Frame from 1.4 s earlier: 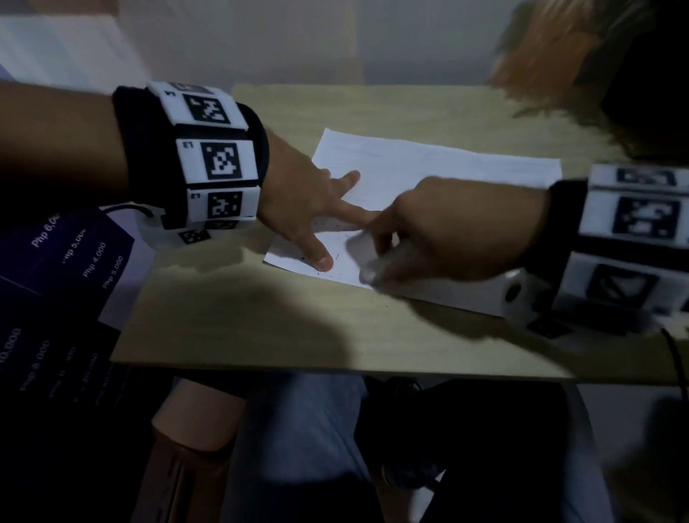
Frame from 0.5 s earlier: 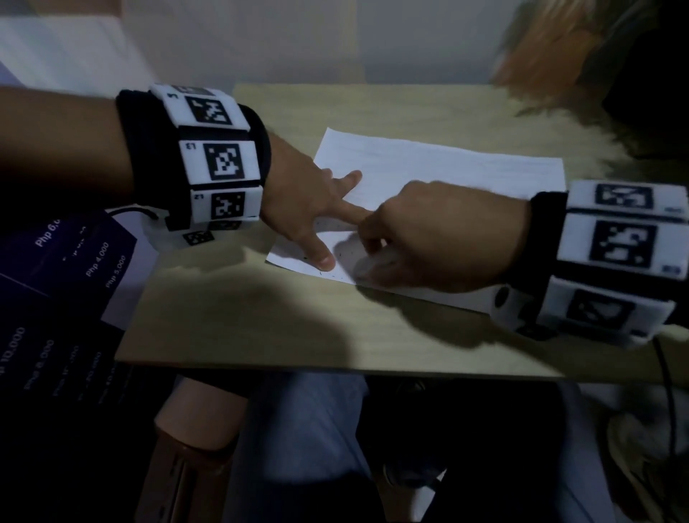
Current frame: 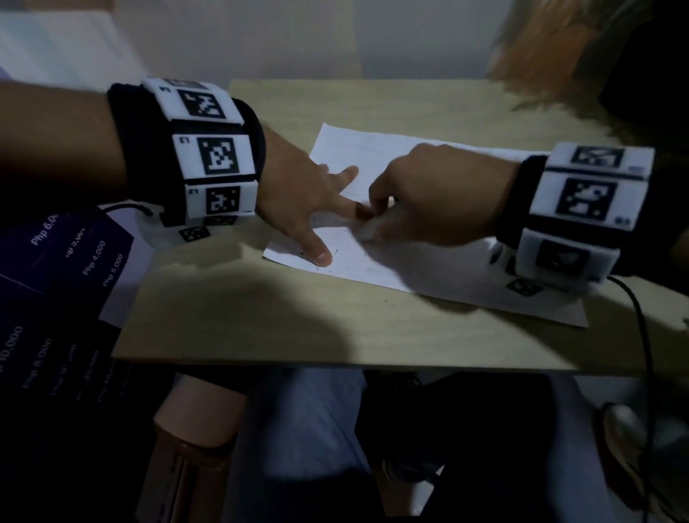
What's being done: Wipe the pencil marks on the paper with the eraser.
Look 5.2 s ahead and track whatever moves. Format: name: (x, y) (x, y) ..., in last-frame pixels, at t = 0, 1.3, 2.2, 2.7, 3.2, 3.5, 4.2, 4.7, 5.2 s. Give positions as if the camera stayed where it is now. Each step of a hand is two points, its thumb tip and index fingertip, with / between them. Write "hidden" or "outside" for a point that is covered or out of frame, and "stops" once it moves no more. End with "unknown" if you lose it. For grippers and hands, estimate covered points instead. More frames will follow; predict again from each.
white eraser: (377, 224) (398, 235) (403, 243) (399, 261) (409, 245) (402, 261) (408, 260) (408, 256) (407, 262)
left hand: (333, 259)/(384, 213) (333, 258)/(388, 206) (335, 267)/(398, 223) (334, 269)/(399, 226) (334, 267)/(394, 218) (336, 268)/(396, 222) stops
right hand: (354, 232)/(381, 226) (383, 239)/(408, 226) (386, 254)/(403, 238) (379, 268)/(400, 247) (393, 256)/(407, 242) (382, 271)/(405, 254) (385, 273)/(410, 255) (387, 262)/(415, 244) (387, 277)/(412, 260)

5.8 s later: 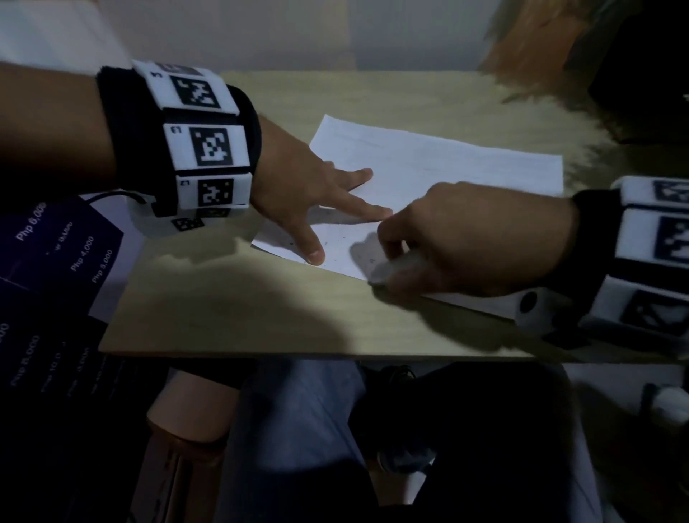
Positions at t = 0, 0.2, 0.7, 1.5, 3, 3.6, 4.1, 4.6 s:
white eraser: (394, 269) (403, 224) (394, 242) (404, 224) (400, 265) (406, 267) (404, 247) (417, 214)
left hand: (323, 257)/(389, 204) (312, 255)/(380, 202) (325, 257)/(391, 207) (324, 259)/(387, 206) (324, 259)/(396, 205) (325, 258)/(395, 204) (333, 251)/(397, 200) (340, 255)/(397, 204)
right hand: (375, 277)/(397, 260) (386, 234)/(393, 213) (375, 250)/(394, 237) (386, 230)/(406, 223) (375, 273)/(408, 260) (382, 270)/(407, 257) (387, 260)/(397, 237) (391, 228)/(414, 213)

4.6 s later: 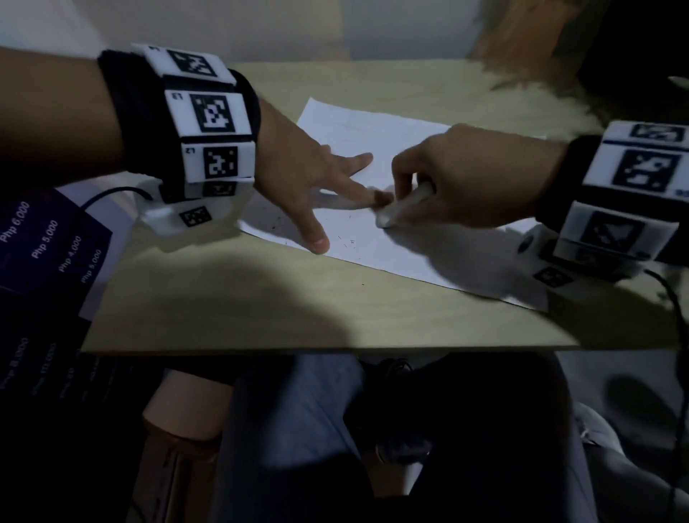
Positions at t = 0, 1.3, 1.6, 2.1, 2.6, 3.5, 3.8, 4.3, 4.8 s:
white eraser: (404, 206) (396, 224) (391, 221) (373, 241) (382, 216) (392, 236) (399, 237) (401, 241) (403, 245)
left hand: (328, 249)/(386, 196) (316, 256)/(377, 205) (316, 257)/(382, 206) (315, 260)/(379, 220) (318, 261)/(380, 216) (325, 260)/(383, 206) (334, 259)/(400, 206) stops
right hand: (378, 220)/(402, 205) (370, 241)/(398, 222) (368, 240)/(395, 220) (353, 243)/(376, 240) (358, 232)/(385, 216) (384, 243)/(384, 221) (381, 252)/(392, 232) (383, 249)/(400, 234) (383, 256)/(400, 241)

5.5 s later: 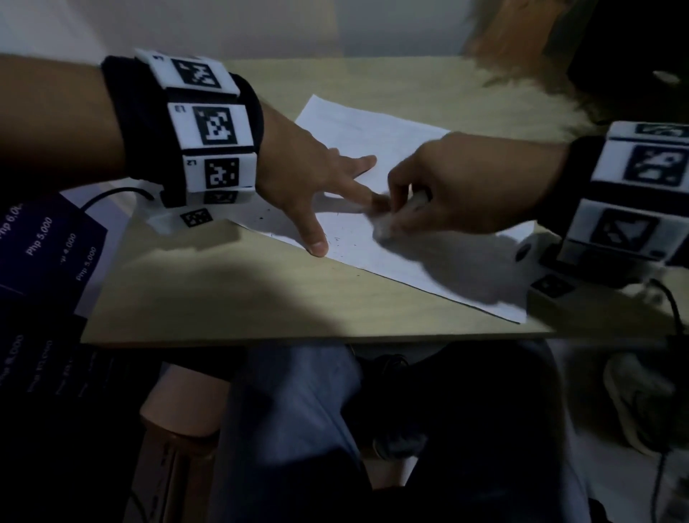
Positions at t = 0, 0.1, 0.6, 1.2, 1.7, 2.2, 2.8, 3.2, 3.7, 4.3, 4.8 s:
white eraser: (399, 217) (396, 218) (388, 236) (395, 254) (407, 217) (396, 257) (413, 225) (405, 237) (402, 244) (411, 218) (406, 250)
left hand: (324, 250)/(388, 200) (324, 252)/(391, 205) (325, 253)/(389, 210) (325, 253)/(394, 202) (324, 250)/(390, 200) (326, 253)/(394, 200) (319, 248)/(394, 194) (332, 253)/(392, 200) (331, 253)/(392, 201) (332, 256)/(396, 200) (342, 248)/(397, 198)
right hand: (374, 234)/(401, 220) (375, 228)/(399, 217) (366, 251)/(394, 237) (375, 268)/(398, 253) (381, 228)/(408, 219) (377, 270)/(402, 251) (395, 242)/(401, 212) (383, 251)/(410, 232) (381, 251)/(408, 226) (388, 227)/(412, 214) (386, 267)/(408, 248)

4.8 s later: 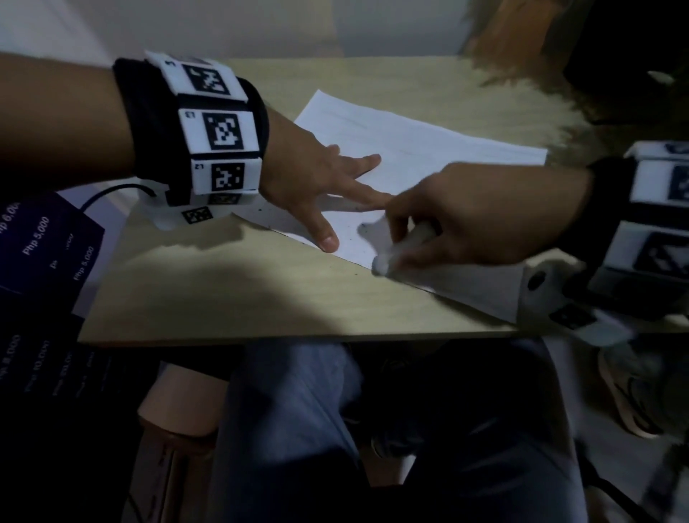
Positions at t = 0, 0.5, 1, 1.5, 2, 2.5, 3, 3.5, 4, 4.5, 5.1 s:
white eraser: (403, 248) (414, 218) (402, 244) (399, 209) (386, 227) (391, 218) (381, 244) (393, 225) (390, 237) (393, 230) (407, 214)
white sheet of paper: (393, 192) (392, 191) (394, 192) (379, 173) (379, 175) (379, 177) (382, 189) stops
left hand: (340, 246)/(394, 196) (339, 249)/(397, 198) (339, 249)/(395, 199) (326, 231)/(383, 179) (326, 230)/(383, 179) (322, 236)/(381, 188) (315, 243)/(380, 195) (316, 242)/(381, 191) (320, 235)/(378, 188) (327, 240)/(393, 197) (325, 239)/(388, 194)
right hand: (383, 265)/(405, 246) (393, 225)/(418, 212) (384, 257)/(408, 241) (379, 215)/(407, 206) (364, 237)/(392, 223) (371, 223)/(400, 211) (357, 257)/(387, 239) (376, 231)/(406, 213) (369, 250)/(395, 232) (377, 239)/(405, 216) (384, 227)/(411, 211)

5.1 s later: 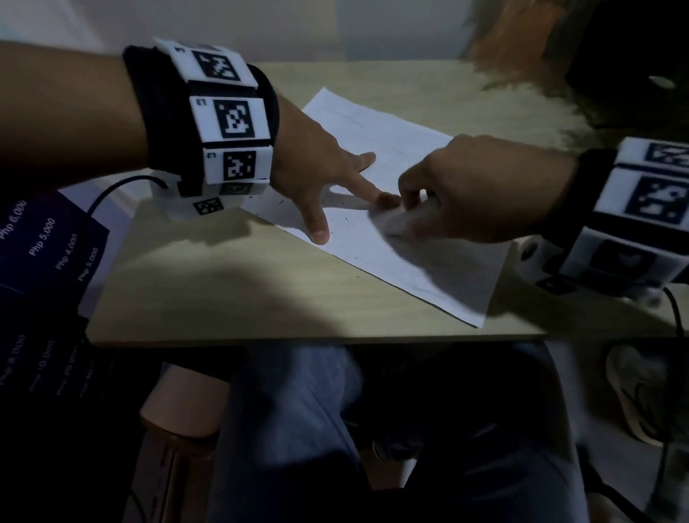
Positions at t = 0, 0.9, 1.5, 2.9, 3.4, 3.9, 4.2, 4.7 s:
white eraser: (409, 218) (401, 258) (404, 265) (407, 264) (406, 231) (406, 210) (404, 219) (402, 230)
right hand: (386, 231)/(414, 215) (376, 272)/(408, 255) (382, 276)/(410, 257) (384, 279)/(413, 257) (389, 240)/(398, 227) (385, 226)/(405, 212) (383, 231)/(401, 216) (390, 241)/(402, 218)

